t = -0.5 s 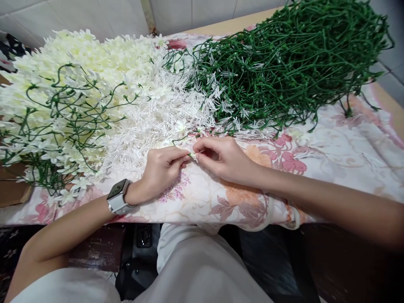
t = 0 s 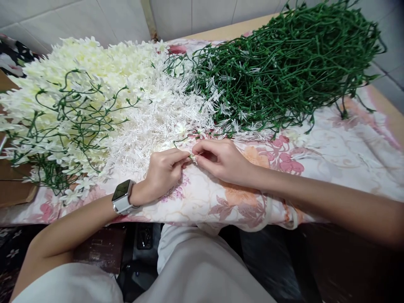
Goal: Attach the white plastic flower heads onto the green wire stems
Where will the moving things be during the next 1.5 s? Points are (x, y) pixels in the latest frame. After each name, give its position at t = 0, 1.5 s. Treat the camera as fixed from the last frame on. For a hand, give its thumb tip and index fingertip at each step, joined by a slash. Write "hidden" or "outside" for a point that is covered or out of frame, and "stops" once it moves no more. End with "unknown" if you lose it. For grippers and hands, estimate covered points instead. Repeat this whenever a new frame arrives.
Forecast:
left hand: (182, 157)/(191, 162) (192, 156)/(195, 162)

